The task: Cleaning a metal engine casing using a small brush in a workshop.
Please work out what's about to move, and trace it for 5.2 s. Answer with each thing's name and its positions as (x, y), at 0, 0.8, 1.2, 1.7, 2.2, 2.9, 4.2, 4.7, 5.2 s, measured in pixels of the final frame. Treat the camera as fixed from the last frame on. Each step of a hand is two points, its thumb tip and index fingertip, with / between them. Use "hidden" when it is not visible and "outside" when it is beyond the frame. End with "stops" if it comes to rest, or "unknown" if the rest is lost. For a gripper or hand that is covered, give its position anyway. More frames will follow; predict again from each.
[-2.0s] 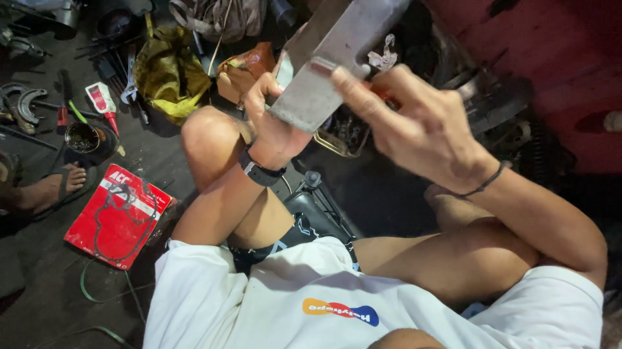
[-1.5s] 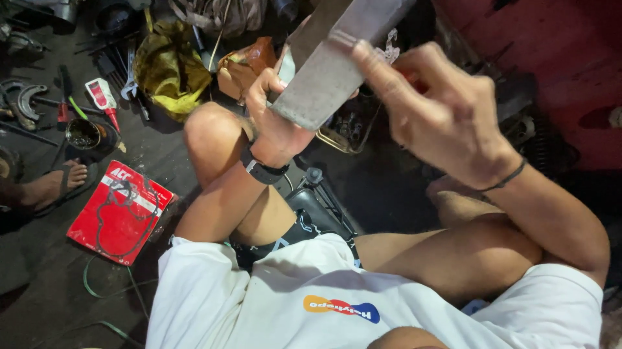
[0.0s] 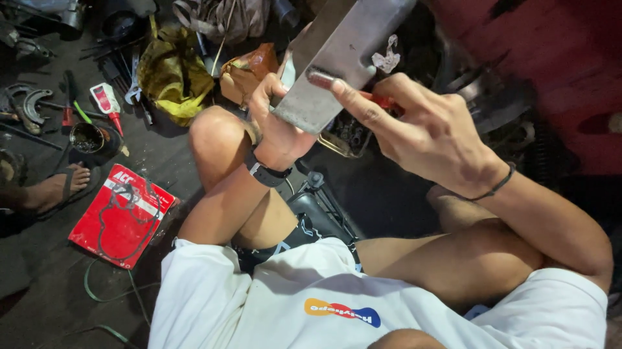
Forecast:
silver metal engine casing: (334, 52) (329, 55) (331, 56) (333, 58) (341, 57) (329, 58) (305, 58) (311, 44) (331, 51)
small red-handled brush: (327, 81) (309, 105) (319, 90) (385, 12) (374, 28) (371, 19) hidden (560, 205) (545, 245)
left hand: (287, 92)/(277, 105) (283, 97)/(273, 108) (280, 92)/(278, 98) (287, 100)/(301, 54) (293, 97)/(289, 93) (284, 106)/(282, 93) (255, 93)/(254, 116) (258, 83)/(252, 112) (276, 95)/(269, 110)
right hand: (376, 107)/(334, 84) (349, 124)/(315, 110) (359, 109)/(327, 95) (428, 54)/(394, 14) (404, 60)/(382, 39) (420, 62)/(380, 24) unknown

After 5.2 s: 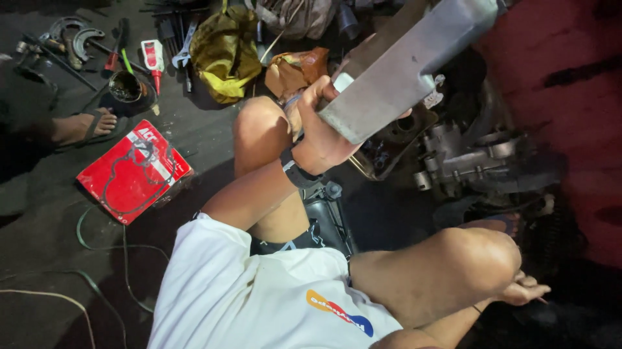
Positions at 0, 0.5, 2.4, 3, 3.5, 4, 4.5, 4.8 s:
silver metal engine casing: (400, 64) (383, 59) (419, 74) (416, 74) (416, 75) (419, 80) (411, 86) (410, 88)
small red-handled brush: (540, 300) (515, 278) hidden (386, 130) (449, 77) (391, 123) (501, 60) (479, 64)
left hand: (336, 93)/(325, 105) (329, 95)/(346, 75) (361, 91)/(369, 91) (357, 106)/(376, 89) (361, 104)/(378, 82) (360, 108)/(345, 112) (353, 109)/(356, 101) (354, 104)/(340, 114)
right hand: (562, 257)/(537, 262) (545, 268)/(525, 268) (537, 119)/(544, 65) (416, 170)/(391, 140) (467, 119)/(453, 86) (422, 155)/(398, 129) (519, 116)/(510, 72) (503, 118)/(482, 76)

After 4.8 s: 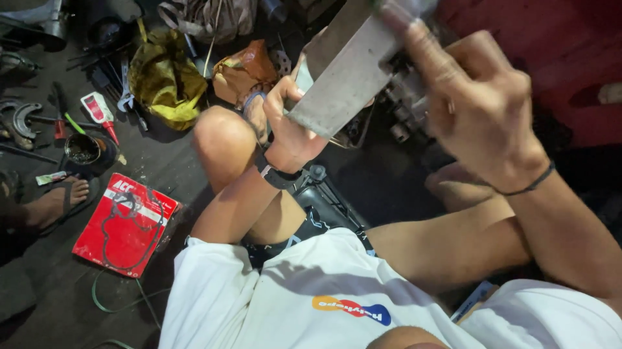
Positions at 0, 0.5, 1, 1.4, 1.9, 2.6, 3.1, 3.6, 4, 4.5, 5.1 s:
silver metal engine casing: (350, 60) (356, 50) (359, 50) (352, 54) (360, 38) (358, 39) (361, 46) (363, 48) (358, 50) (355, 53) (353, 60)
small red-handled brush: (399, 16) (354, 75) (367, 68) (400, 27) (366, 69) (368, 67) (408, 16) (353, 90) (355, 81) (426, 7) (402, 31)
left hand: (301, 93)/(289, 108) (304, 98)/(298, 98) (305, 97)/(300, 97) (300, 97)/(292, 100) (296, 84)/(295, 99) (304, 97)/(315, 61) (308, 100)/(298, 106) (304, 97)/(297, 104) (301, 100)/(309, 56) (301, 99)/(308, 77) (299, 102)/(310, 51)
right hand: (444, 64)/(403, 29) (402, 108)/(364, 87) (407, 94)/(376, 75) (447, 71)/(411, 39) (416, 113)/(371, 81) (417, 108)/(374, 81) (455, 61)/(420, 24) (398, 115)/(361, 95) (400, 110)/(365, 90) (468, 64)/(434, 18) (447, 71)/(405, 42)

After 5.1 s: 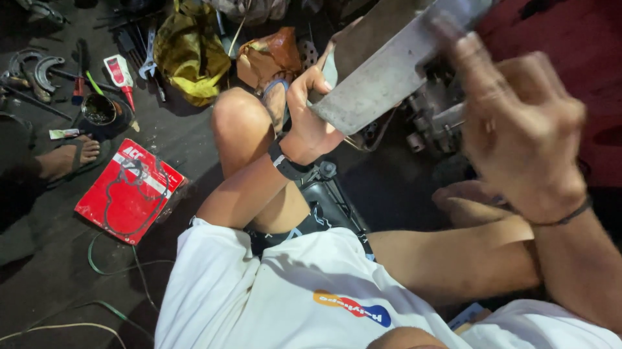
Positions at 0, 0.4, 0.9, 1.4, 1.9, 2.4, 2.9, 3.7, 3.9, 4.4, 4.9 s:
silver metal engine casing: (391, 54) (388, 54) (401, 51) (392, 53) (403, 48) (394, 50) (398, 49) (382, 57) (387, 50) (385, 58) (391, 55)
small red-handled brush: (451, 29) (470, 23) (412, 70) (464, 17) (398, 78) (478, 13) (385, 84) (443, 30) (383, 79) (447, 26) (376, 87)
left hand: (329, 91)/(349, 40) (326, 95)/(353, 31) (333, 94)/(354, 44) (329, 92)/(355, 32) (332, 94)/(335, 84) (328, 96)/(358, 30) (331, 93)/(352, 50) (322, 93)/(334, 68) (328, 94)/(316, 99) (324, 93)/(353, 33) (324, 98)/(359, 31)
right hand: (488, 77)/(454, 40) (504, 72)/(481, 33) (445, 103)/(421, 81) (500, 68)/(471, 29) (438, 106)/(410, 87) (507, 72)/(489, 21) (426, 121)/(392, 93) (481, 82)/(452, 41) (429, 112)/(394, 85) (480, 74)/(458, 35) (424, 122)/(389, 93)

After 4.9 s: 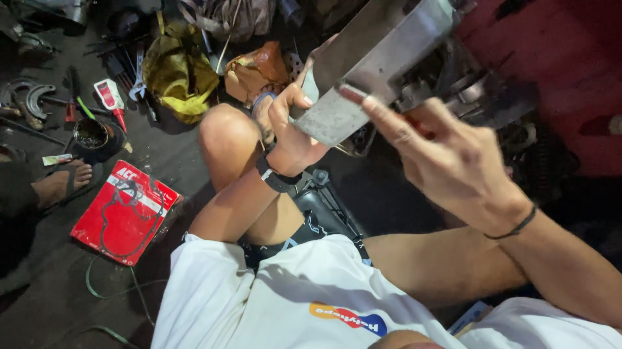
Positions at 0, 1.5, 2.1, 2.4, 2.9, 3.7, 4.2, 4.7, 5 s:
silver metal engine casing: (369, 63) (368, 63) (370, 65) (372, 65) (374, 69) (392, 82) (400, 88) (398, 87) (403, 86)
small red-handled brush: (356, 95) (441, 23) (380, 84) (357, 102) (409, 54) (393, 96) (378, 132) (414, 105) (411, 106)
left hand: (308, 107)/(336, 42) (310, 104)/(334, 43) (309, 112)/(341, 47) (308, 109)/(338, 49) (313, 111)/(342, 50) (332, 123)/(353, 74) (341, 127)/(366, 78) (339, 129)/(360, 81) (342, 123)/(365, 76)
right hand: (406, 126)/(368, 100) (483, 78)/(453, 35) (419, 112)/(390, 92) (407, 130)/(367, 104) (448, 97)/(419, 65) (429, 146)/(399, 105) (420, 169)/(387, 138) (435, 159)/(416, 119) (441, 170)/(418, 116)

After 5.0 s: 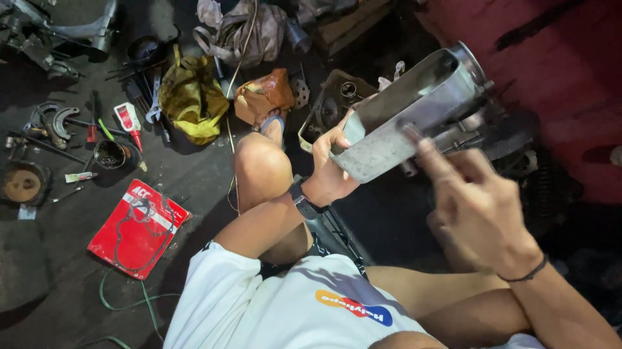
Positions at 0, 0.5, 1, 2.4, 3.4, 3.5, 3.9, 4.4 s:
silver metal engine casing: (407, 114) (411, 116) (406, 118) (404, 117) (407, 118) (405, 117) (402, 116) (392, 103)
small red-handled brush: (414, 135) (435, 125) (422, 132) (429, 127) (379, 159) (418, 128) (360, 170) (382, 142)
left hand: (348, 147)/(371, 104) (349, 152)/(370, 111) (346, 154)/(361, 124) (345, 155)/(366, 110) (345, 155)/(360, 121) (345, 156)/(362, 115) (343, 151)/(367, 110) (337, 146)/(350, 112)
right hand: (443, 196)/(421, 145) (466, 167)/(444, 135) (450, 198)/(430, 143) (461, 166)/(438, 133) (426, 199)/(389, 165) (443, 178)/(423, 141) (409, 204)/(370, 173) (415, 181)/(385, 148)

